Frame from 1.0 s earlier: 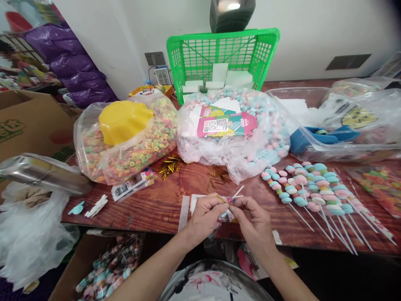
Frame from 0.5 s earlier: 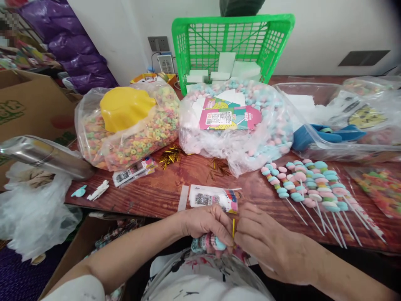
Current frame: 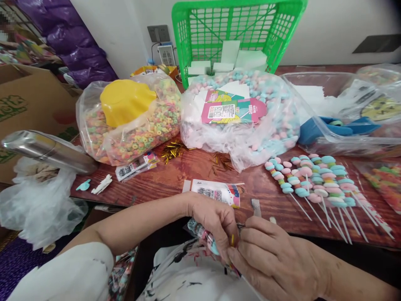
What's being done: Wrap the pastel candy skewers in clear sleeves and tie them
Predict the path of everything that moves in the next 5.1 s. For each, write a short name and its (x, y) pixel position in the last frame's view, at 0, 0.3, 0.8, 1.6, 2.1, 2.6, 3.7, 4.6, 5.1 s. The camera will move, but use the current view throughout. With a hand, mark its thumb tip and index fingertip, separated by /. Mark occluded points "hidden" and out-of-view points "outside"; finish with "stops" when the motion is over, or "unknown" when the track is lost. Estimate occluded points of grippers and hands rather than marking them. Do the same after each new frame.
sleeved pastel candy skewer: (209, 241) (211, 226) (203, 168) (211, 202) (191, 207) hidden hidden hidden hidden
left hand: (220, 270)/(226, 265) (231, 250)/(225, 239) (236, 183)/(263, 164) (203, 183)/(209, 177) (185, 208)/(198, 202) (171, 216)/(176, 209) (219, 195)/(222, 199) (214, 192)/(217, 197) (217, 190)/(213, 192)
right hand: (244, 266)/(228, 258) (238, 238)/(230, 239) (246, 173)/(241, 173) (227, 192)/(221, 196) (190, 208)/(198, 210) (224, 225)/(220, 228) (302, 184)/(298, 191) (299, 195)/(296, 199) (320, 198)/(320, 193)

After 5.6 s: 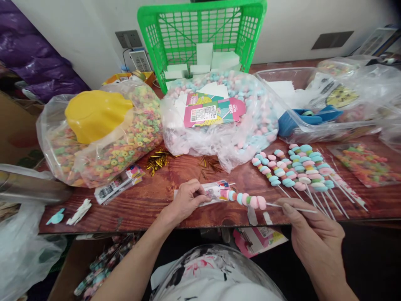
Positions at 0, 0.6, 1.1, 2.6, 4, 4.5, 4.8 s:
pastel candy skewer with pink end: (254, 196) (236, 200) (227, 210) (228, 213) (192, 252) (156, 238) (164, 232)
clear printed sleeve: (212, 194) (209, 197) (219, 213) (228, 218) (188, 255) (154, 242) (163, 236)
left hand: (210, 197)/(204, 199) (210, 202)/(211, 198) (240, 230)/(226, 217) (220, 195)/(227, 188) (217, 233)/(210, 245) (168, 212)/(169, 225) (170, 205)/(176, 210)

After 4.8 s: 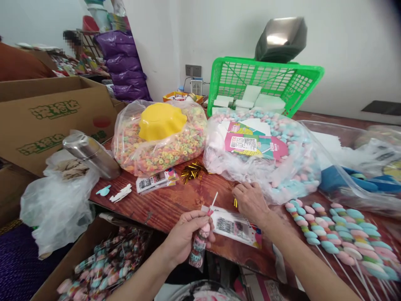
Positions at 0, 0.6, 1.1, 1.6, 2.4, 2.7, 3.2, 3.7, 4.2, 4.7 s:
pastel candy skewer with pink end: (200, 241) (256, 228) (249, 224) (253, 225) (250, 282) (249, 288) (269, 248) (284, 217) (277, 265) (241, 270)
clear printed sleeve: (199, 245) (255, 231) (248, 227) (252, 227) (246, 281) (246, 284) (268, 244) (285, 214) (278, 270) (240, 275)
gold twist tie: (236, 202) (273, 213) (281, 209) (252, 212) (276, 273) (279, 290) (279, 260) (280, 236) (279, 236) (254, 237)
left hand: (211, 217)/(213, 224) (275, 215)/(270, 217) (265, 210)/(263, 216) (262, 217)/(257, 231) outside/(279, 298) outside (267, 250)/(285, 235) (264, 213)/(264, 205) (267, 221)/(267, 230) (257, 217)/(258, 202)
right hand: (238, 195)/(236, 198) (279, 216)/(275, 213) (289, 220)/(280, 218) (267, 222)/(258, 213) outside/(279, 295) outside (271, 256)/(261, 250) (287, 245)/(288, 261) (287, 239)/(282, 247) (257, 241)/(261, 256)

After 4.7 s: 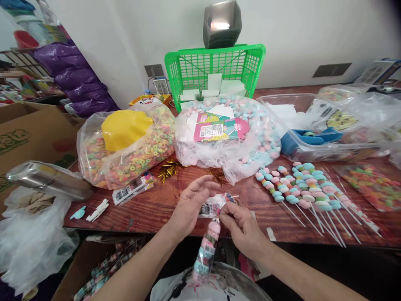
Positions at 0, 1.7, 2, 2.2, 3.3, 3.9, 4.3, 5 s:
pastel candy skewer with blue end: hidden (295, 188) (282, 192) (283, 196) hidden (268, 205) (256, 212) (247, 217)
left hand: (208, 194)/(214, 181) (217, 211)/(220, 214) (218, 206)/(220, 211) (215, 208)/(219, 210) (214, 207)/(218, 212) (214, 204)/(216, 205) stops
right hand: (221, 216)/(225, 227) (329, 192)/(323, 195) (303, 186)/(303, 193) (307, 192)/(305, 200) unknown

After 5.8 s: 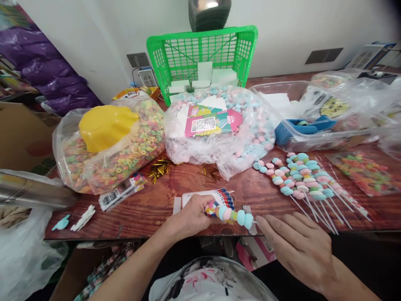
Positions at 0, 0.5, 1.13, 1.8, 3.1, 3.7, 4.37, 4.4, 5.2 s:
pastel candy skewer with blue end: (229, 215) (227, 221) (226, 225) (223, 215) (222, 223) (223, 228) (221, 221) stops
clear printed sleeve: (211, 209) (219, 221) (222, 225) (218, 216) (217, 223) (218, 230) (216, 222) (216, 222) (219, 223)
left hand: (229, 223)/(222, 218) (240, 246)/(232, 232) (242, 254)/(235, 238) (221, 230)/(220, 218) (237, 240)/(229, 231) (240, 264)/(229, 243) (231, 256)/(233, 222) (231, 257)/(233, 226) (236, 243)/(230, 227)
right hand: (273, 232)/(255, 223) (263, 227)/(249, 222) (258, 227)/(248, 224) (257, 214)/(249, 219) (240, 230)/(237, 231) (245, 232)/(239, 235) (247, 229)/(233, 226) (247, 230)/(233, 227) (236, 226)/(231, 228)

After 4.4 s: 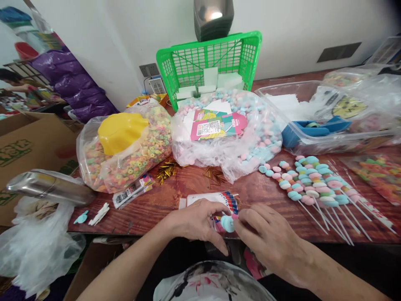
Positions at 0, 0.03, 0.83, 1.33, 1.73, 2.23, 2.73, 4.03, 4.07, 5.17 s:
pastel candy skewer with blue end: (222, 222) (222, 223) (224, 223) (219, 220) (221, 225) (215, 216) (207, 208) (207, 235) (206, 236) (193, 249)
clear printed sleeve: (217, 223) (217, 223) (221, 224) (214, 221) (220, 225) (213, 218) (207, 210) (206, 240) (205, 241) (189, 251)
left hand: (231, 256)/(235, 224) (231, 257)/(234, 228) (237, 245)/(233, 229) (227, 235)/(222, 224) (235, 236)/(233, 218) (225, 210)/(227, 218) (209, 193)/(216, 190) (217, 213)/(218, 225) (216, 213)/(216, 224) (215, 232)/(212, 243)
right hand: (247, 231)/(234, 228) (246, 232)/(234, 229) (237, 228)/(232, 230) (245, 222)/(233, 223) (235, 223)/(224, 225) (241, 204)/(232, 211) (220, 202)/(219, 192) (221, 202)/(220, 207) (222, 202)/(220, 205) (225, 226)/(211, 225)

